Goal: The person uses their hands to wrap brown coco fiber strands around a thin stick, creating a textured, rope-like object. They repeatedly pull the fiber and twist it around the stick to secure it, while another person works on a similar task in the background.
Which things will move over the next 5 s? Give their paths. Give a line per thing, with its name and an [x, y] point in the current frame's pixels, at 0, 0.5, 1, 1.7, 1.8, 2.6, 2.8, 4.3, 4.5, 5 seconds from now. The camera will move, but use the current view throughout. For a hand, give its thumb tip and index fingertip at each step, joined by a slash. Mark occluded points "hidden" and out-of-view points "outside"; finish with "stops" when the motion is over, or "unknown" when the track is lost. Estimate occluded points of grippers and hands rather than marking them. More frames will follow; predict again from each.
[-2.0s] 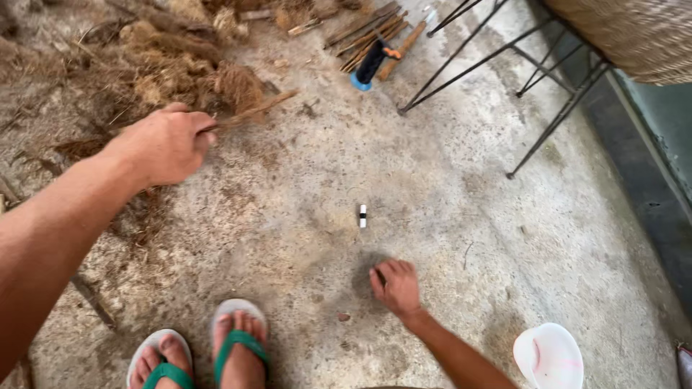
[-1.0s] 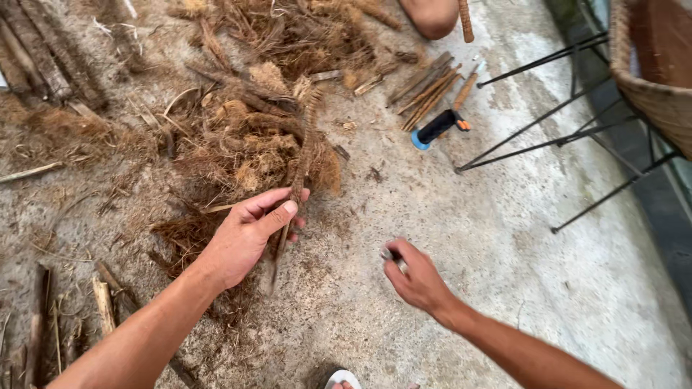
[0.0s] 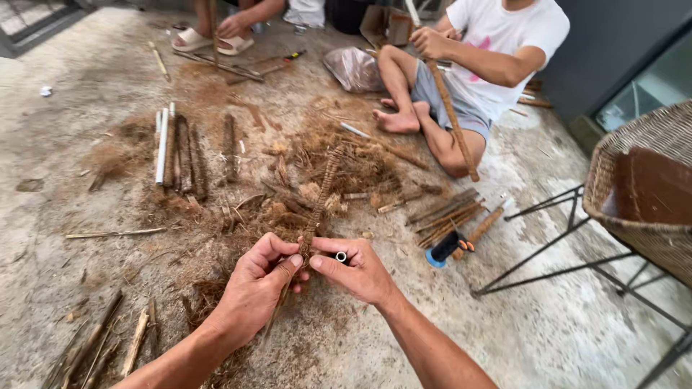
thin stick wrapped in coco fiber: [307, 240] [322, 241] [318, 248] [298, 241] [299, 242] [302, 255] [303, 256] [266, 250] [288, 268] [302, 275]
small white tube wound with black thread: [341, 257] [348, 255] [349, 252] [351, 250] [347, 252] [347, 256] [349, 257] [335, 284] [324, 287] [341, 259]
left hand: [300, 257]/[300, 257] [309, 273]/[309, 271] [291, 260]/[323, 273] [281, 259]/[292, 253] [283, 262]/[288, 259] [277, 277]/[286, 267] [283, 283]/[293, 267] [262, 268]/[276, 257] [280, 282]/[300, 275] [294, 288]/[311, 291]
right hand: [316, 260]/[306, 248] [314, 261]/[331, 268] [320, 269]/[309, 268] [319, 254]/[308, 240] [315, 257]/[304, 243] [304, 258]/[301, 270] [306, 259]/[303, 274] [330, 308]/[320, 300] [311, 311]/[309, 304] [318, 281]/[319, 271]

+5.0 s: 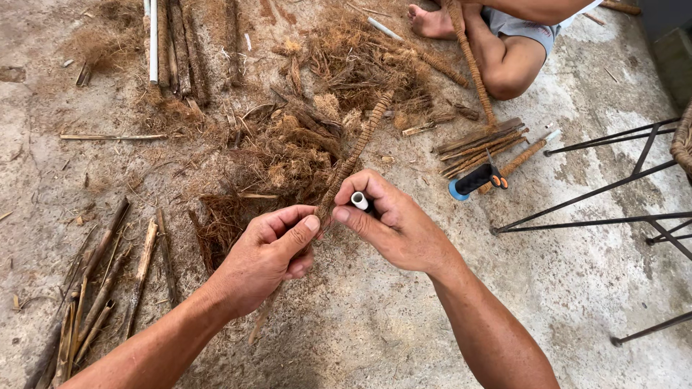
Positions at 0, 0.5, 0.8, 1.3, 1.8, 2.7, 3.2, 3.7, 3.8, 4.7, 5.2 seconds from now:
thin stick wrapped in coco fiber: [323, 210] [319, 213] [319, 212] [321, 221] [326, 223] [313, 221] [324, 219] [330, 217] [329, 213] [330, 221] [326, 218]
small white tube wound with black thread: [362, 203] [372, 203] [372, 213] [366, 217] [361, 225] [372, 220] [368, 218] [359, 221] [359, 219] [367, 225] [380, 221]
left hand: [315, 220]/[331, 227] [311, 220]/[326, 237] [308, 219]/[309, 248] [316, 229]/[323, 226] [316, 239]/[313, 247] [309, 226]/[324, 229] [312, 226]/[319, 217] [317, 232]/[323, 226] [314, 229]/[320, 216] [312, 217]/[337, 201] [314, 223]/[332, 232]
right hand: [339, 214]/[341, 206] [344, 210]/[351, 204] [339, 224]/[348, 216] [330, 228]/[326, 215] [329, 229]/[328, 221] [344, 229]/[346, 219] [340, 220]/[334, 209] [331, 215]/[326, 213] [327, 213]/[322, 211] [335, 218]/[329, 214] [352, 217]/[347, 207]

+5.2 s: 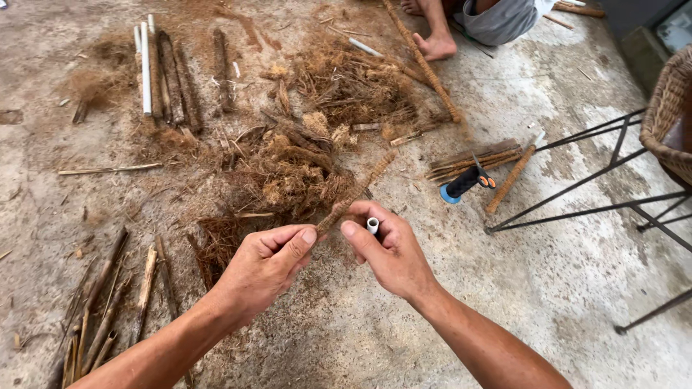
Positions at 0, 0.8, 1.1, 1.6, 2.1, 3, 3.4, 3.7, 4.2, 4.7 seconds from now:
thin stick wrapped in coco fiber: [321, 229] [321, 257] [338, 277] [346, 284] [338, 310] [327, 255] [324, 284] [330, 319] [341, 321] [328, 268]
small white tube wound with black thread: [373, 228] [365, 305] [388, 284] [400, 290] [412, 284] [376, 309] [367, 333] [379, 309] [391, 285] [385, 297]
left hand: [310, 235]/[328, 242] [314, 259]/[330, 274] [333, 276]/[341, 288] [344, 292]/[341, 301] [339, 319]/[347, 309] [329, 258]/[320, 286] [332, 286]/[326, 298] [341, 324]/[331, 327] [347, 328]/[342, 326] [331, 272]/[328, 295]
right hand: [347, 227]/[341, 218] [355, 311]/[347, 306] [373, 287]/[363, 285] [382, 293]/[374, 291] [391, 290]/[401, 305] [355, 312]/[364, 317] [358, 332]/[368, 326] [356, 311]/[375, 311] [365, 299]/[393, 298] [363, 292]/[376, 309]

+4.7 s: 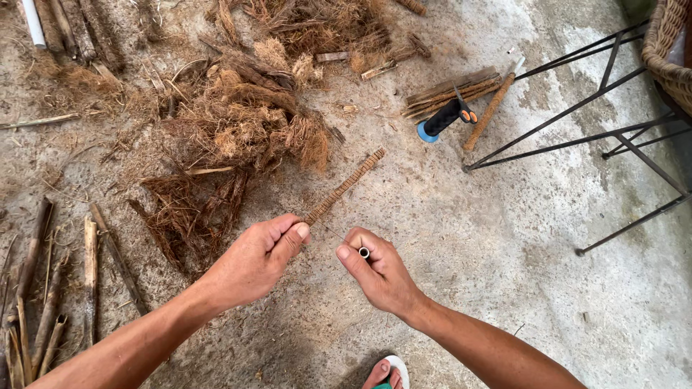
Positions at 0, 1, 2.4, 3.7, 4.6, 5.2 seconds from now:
thin stick wrapped in coco fiber: [299, 227] [293, 255] [298, 244] [307, 247] [325, 235] [337, 223]
small white tube wound with black thread: [364, 254] hidden hidden hidden [377, 229] [384, 228]
left hand: [303, 232]/[302, 255] [310, 255]/[291, 265] [305, 246]/[294, 257] [310, 250]/[304, 264] [329, 243]/[326, 265] [305, 225]/[329, 233]
right hand: [341, 250]/[356, 266] [339, 302]/[354, 300] [339, 301]/[349, 300] [342, 290]/[353, 287] [356, 231]/[361, 228] [348, 225]/[344, 238]

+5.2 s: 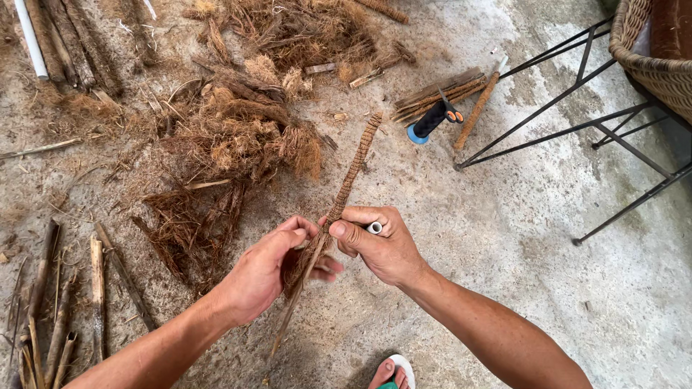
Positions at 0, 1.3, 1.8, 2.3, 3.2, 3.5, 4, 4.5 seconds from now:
thin stick wrapped in coco fiber: [328, 227] [344, 213] [343, 207] [314, 225] [305, 220] [298, 216] stops
small white tube wound with black thread: [373, 228] [387, 218] [389, 201] [357, 214] [346, 219] [340, 219] stops
left hand: [298, 231]/[321, 237] [298, 210]/[303, 197] [333, 212]/[339, 211] [294, 262]/[305, 251] [289, 261]/[298, 248] [293, 271]/[292, 243] [287, 268]/[296, 250] [288, 264]/[290, 248]
right hand: [338, 228]/[335, 240] [347, 221]/[339, 220] [352, 209]/[342, 204] [321, 229]/[310, 220] [303, 225]/[313, 230] [299, 218]/[296, 220] [298, 224]/[297, 225] [298, 222]/[293, 221]

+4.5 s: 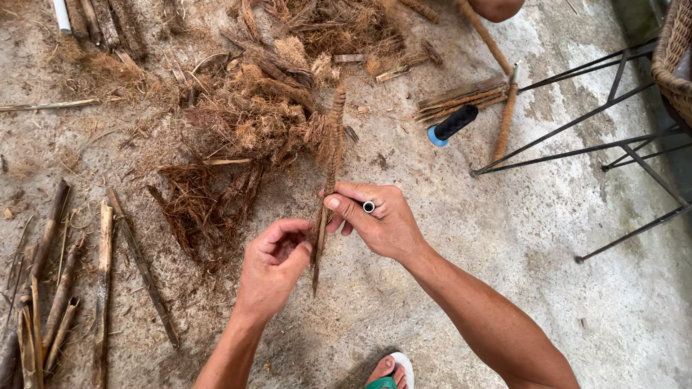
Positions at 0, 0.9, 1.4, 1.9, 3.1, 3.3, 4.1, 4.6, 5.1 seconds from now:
thin stick wrapped in coco fiber: [327, 198] [324, 197] [323, 198] [325, 199] [337, 186] [336, 186] [325, 203] [324, 208] [323, 209]
small white tube wound with black thread: [369, 206] [363, 214] [361, 214] [363, 212] [374, 201] [373, 202] [367, 219] [368, 222] [364, 225]
left hand: [309, 244]/[313, 228] [305, 242]/[318, 224] [315, 247]/[313, 228] [309, 250]/[318, 224] [315, 253]/[319, 226] [314, 255]/[319, 223] [289, 221]/[303, 218] [307, 234]/[314, 225] [313, 244]/[318, 226]
right hand: [331, 202]/[323, 201] [324, 204]/[326, 208] [325, 208]/[319, 198] [327, 206]/[321, 196] [339, 192]/[331, 185] [338, 192]/[332, 185] [328, 217]/[322, 216] [326, 219]/[326, 227] [325, 219]/[321, 224]

